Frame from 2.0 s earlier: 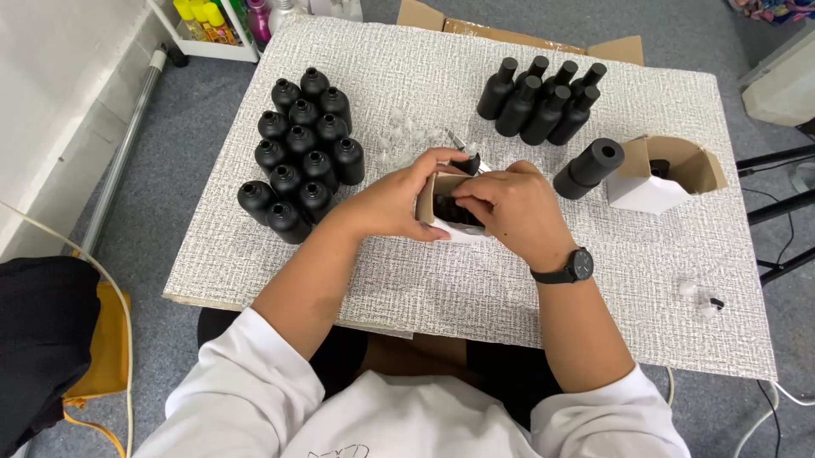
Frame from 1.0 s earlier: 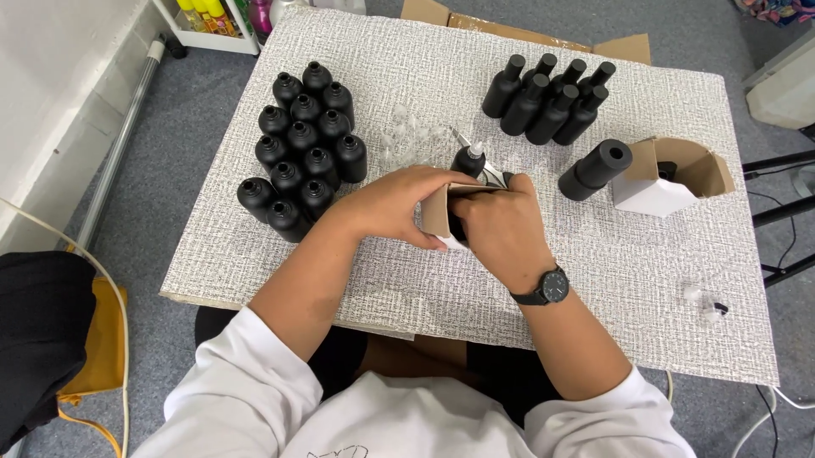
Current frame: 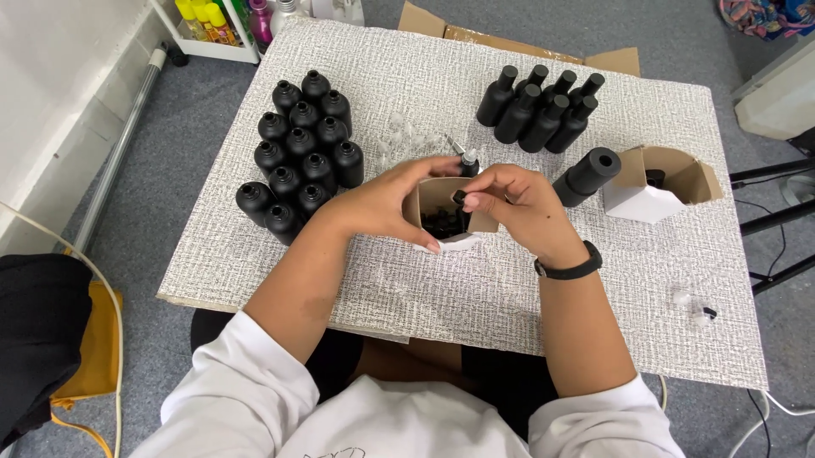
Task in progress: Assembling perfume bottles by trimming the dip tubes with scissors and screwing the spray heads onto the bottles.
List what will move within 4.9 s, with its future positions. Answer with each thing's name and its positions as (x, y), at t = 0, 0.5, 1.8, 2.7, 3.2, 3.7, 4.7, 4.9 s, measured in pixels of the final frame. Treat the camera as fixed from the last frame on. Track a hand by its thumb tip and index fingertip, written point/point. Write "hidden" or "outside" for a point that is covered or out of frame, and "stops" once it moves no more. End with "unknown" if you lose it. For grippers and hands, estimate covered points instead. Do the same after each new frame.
glossy black collar ring: hidden hidden hidden (449, 208) (470, 206) (491, 176) (447, 156) (440, 150)
left hand: (440, 256)/(456, 161) (459, 201)/(456, 186) (460, 209)/(456, 202) (418, 186)/(409, 189) (425, 186)/(417, 197) (449, 167)/(456, 157) (445, 165)/(439, 152) (443, 162)/(431, 149)
right hand: (462, 198)/(460, 192) (461, 189)/(467, 185) (486, 224)/(476, 224) (451, 207)/(457, 203) (475, 211)/(473, 198) (503, 178)/(511, 168) (442, 184)/(447, 172) (437, 191)/(442, 176)

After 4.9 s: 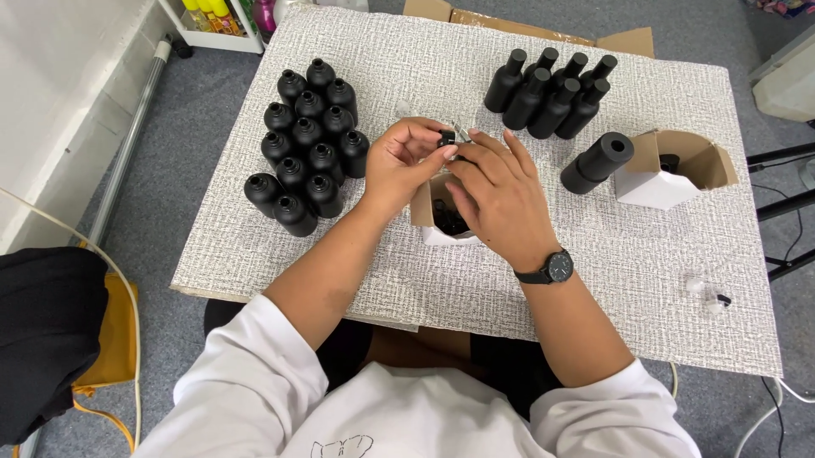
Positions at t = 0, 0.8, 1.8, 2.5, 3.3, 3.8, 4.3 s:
small white cardboard box of parts: (443, 214) (442, 214) (658, 228) (662, 220) (680, 220) stops
glossy black collar ring: (447, 137) (434, 135) (440, 139) (444, 141) (473, 177) (471, 185) hidden
left hand: (450, 150)/(438, 136) (441, 142)/(429, 135) (447, 148)/(436, 143) (451, 151)/(439, 143) (473, 187)/(467, 176) (473, 199)/(467, 188) (470, 190)/(466, 187)
right hand: (444, 179)/(449, 164) (453, 245)/(469, 209) (659, 269)/(673, 242) (669, 256)/(673, 229) (492, 201)/(490, 165) (467, 194)/(464, 173) (543, 180)/(535, 163)

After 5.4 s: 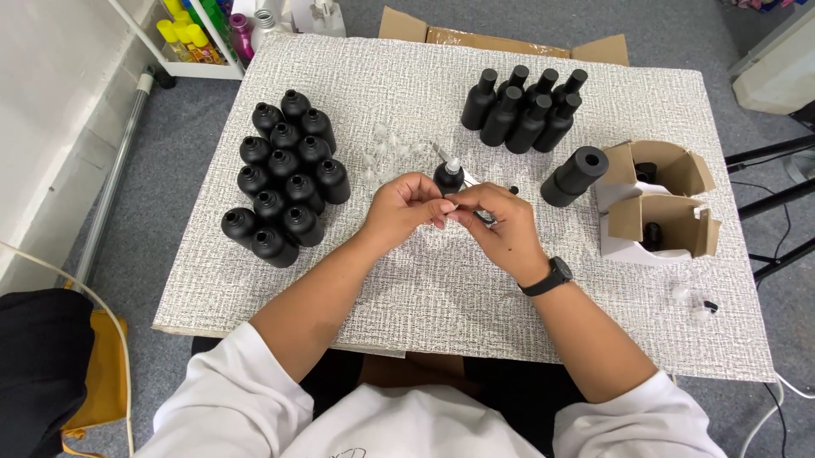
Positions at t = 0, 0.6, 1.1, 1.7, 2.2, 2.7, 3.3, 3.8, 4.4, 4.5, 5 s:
glossy black collar ring: hidden (486, 179) (487, 171) (491, 176) (485, 177) (473, 188) (467, 200) (467, 201) (445, 159) (443, 157) (448, 164)
black bottle with white pump: (448, 178) (448, 178) (446, 184) (440, 198) (436, 194) (434, 199) (435, 208) (435, 206) (417, 185) stops
black cylindrical pressing tool: (574, 176) (574, 176) (574, 176) (574, 176) (574, 176) (574, 176) (574, 176) (574, 176) (574, 176) (564, 172) (558, 154)
left hand: (454, 205)/(444, 202) (457, 193)/(430, 148) (460, 198)/(444, 166) (445, 192)/(448, 173) (455, 204)/(455, 173) (455, 211)/(457, 182) (452, 215)/(453, 198) (450, 217)/(451, 201) (432, 183)/(432, 168) (430, 179)/(429, 166) (439, 198)/(435, 161)
right hand: (452, 213)/(451, 199) (493, 186)/(489, 168) (498, 176)/(493, 159) (508, 176)/(502, 178) (490, 183)/(496, 167) (478, 193)/(483, 176) (469, 202)/(471, 190) (465, 201)/(465, 191) (552, 155)/(584, 122) (547, 166)/(571, 135) (565, 146)/(595, 127)

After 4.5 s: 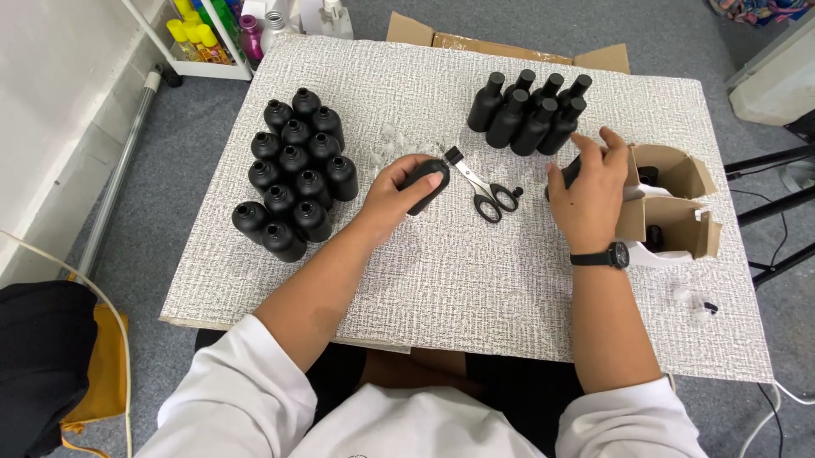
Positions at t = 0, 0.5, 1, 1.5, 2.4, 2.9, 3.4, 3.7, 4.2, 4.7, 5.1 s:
glossy black collar ring: (453, 155) (459, 162) (470, 185) hidden hidden hidden hidden hidden hidden hidden hidden
black bottle with white pump: (425, 182) (428, 179) (434, 194) (434, 198) (425, 202) (428, 198) (431, 203) (430, 199) (432, 214) (428, 199) (435, 209)
black cylindrical pressing tool: (569, 174) (565, 155) (523, 180) (510, 189) (497, 202) (497, 196) (495, 201) (494, 196) (492, 210) (493, 198) (497, 204)
left hand: (440, 176)/(439, 164) (449, 195)/(445, 159) (457, 215)/(450, 178) (457, 215)/(451, 186) (444, 213)/(439, 202) (446, 207)/(440, 195) (446, 215)/(442, 201) (446, 211)/(439, 196) (447, 230)/(442, 210) (445, 209)/(439, 198) (451, 224)/(445, 201)
right hand: (553, 167)/(577, 137) (573, 146)/(602, 128) (546, 159)/(554, 149) (509, 172)/(520, 154) (473, 223)/(499, 185) (469, 214)/(499, 181) (474, 218)/(496, 186) (470, 207)/(498, 184) (475, 226)/(492, 201) (466, 208)/(497, 182) (481, 217)/(497, 192)

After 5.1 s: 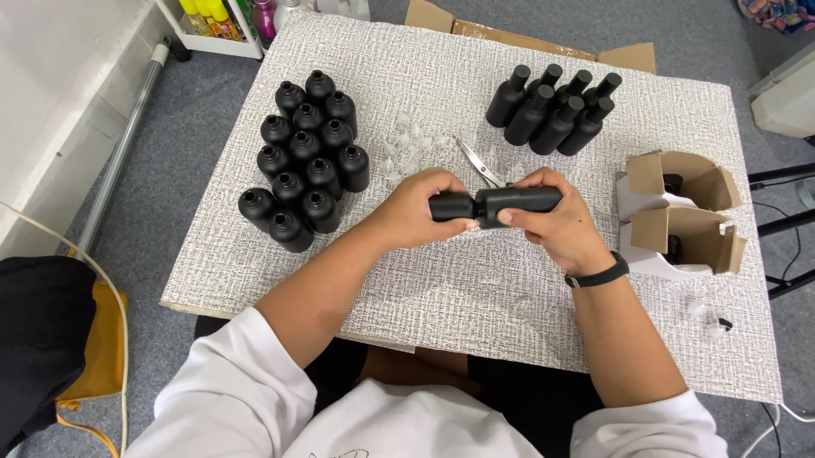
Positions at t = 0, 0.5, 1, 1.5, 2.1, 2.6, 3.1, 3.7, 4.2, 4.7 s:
black bottle with white pump: (452, 206) (454, 195) (450, 198) (448, 198) (448, 200) (454, 207) (448, 195) (453, 181) (447, 193) (447, 192)
black cylindrical pressing tool: (518, 205) (535, 193) (534, 199) (531, 199) (528, 201) (527, 205) (530, 196) (537, 190) (534, 202) (533, 200)
left hand: (468, 223)/(463, 199) (450, 176)/(457, 177) (466, 211)/(464, 195) (464, 203)/(463, 196) (461, 202)/(462, 199) (471, 213)/(469, 203) (464, 198)/(464, 194) (466, 200)/(460, 160) (461, 191)/(459, 191) (461, 186)/(461, 193)
right hand: (499, 217)/(517, 192) (506, 206)/(536, 171) (507, 215)/(541, 177) (504, 212)/(543, 180) (498, 209)/(532, 183) (507, 215)/(529, 191) (502, 203)/(538, 183) (510, 199)/(544, 173) (503, 217)/(546, 180) (503, 210)/(547, 181)

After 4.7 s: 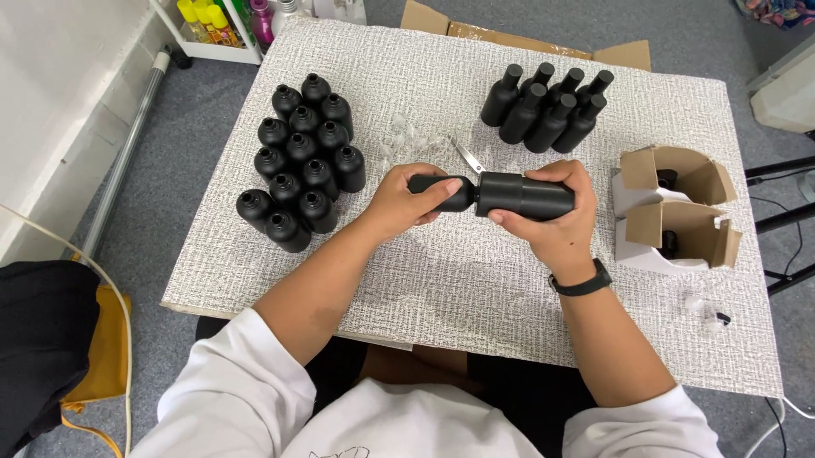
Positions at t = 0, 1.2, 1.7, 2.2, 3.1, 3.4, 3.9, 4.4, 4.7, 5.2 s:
left hand: (454, 184)/(454, 192) (459, 200)/(451, 193) (464, 197)/(453, 153) (454, 194)/(453, 185) (458, 192)/(454, 188) (458, 192)/(451, 184) (466, 192)/(459, 175) (455, 198)/(457, 194) (457, 198)/(459, 193) (464, 204)/(461, 194)
right hand: (496, 207)/(539, 178) (495, 206)/(520, 187) (507, 202)/(554, 171) (495, 209)/(534, 178) (495, 202)/(524, 183) (491, 195)/(525, 181) (499, 193)/(533, 173) (494, 209)/(533, 175) (490, 205)/(523, 179) (497, 208)/(522, 187)

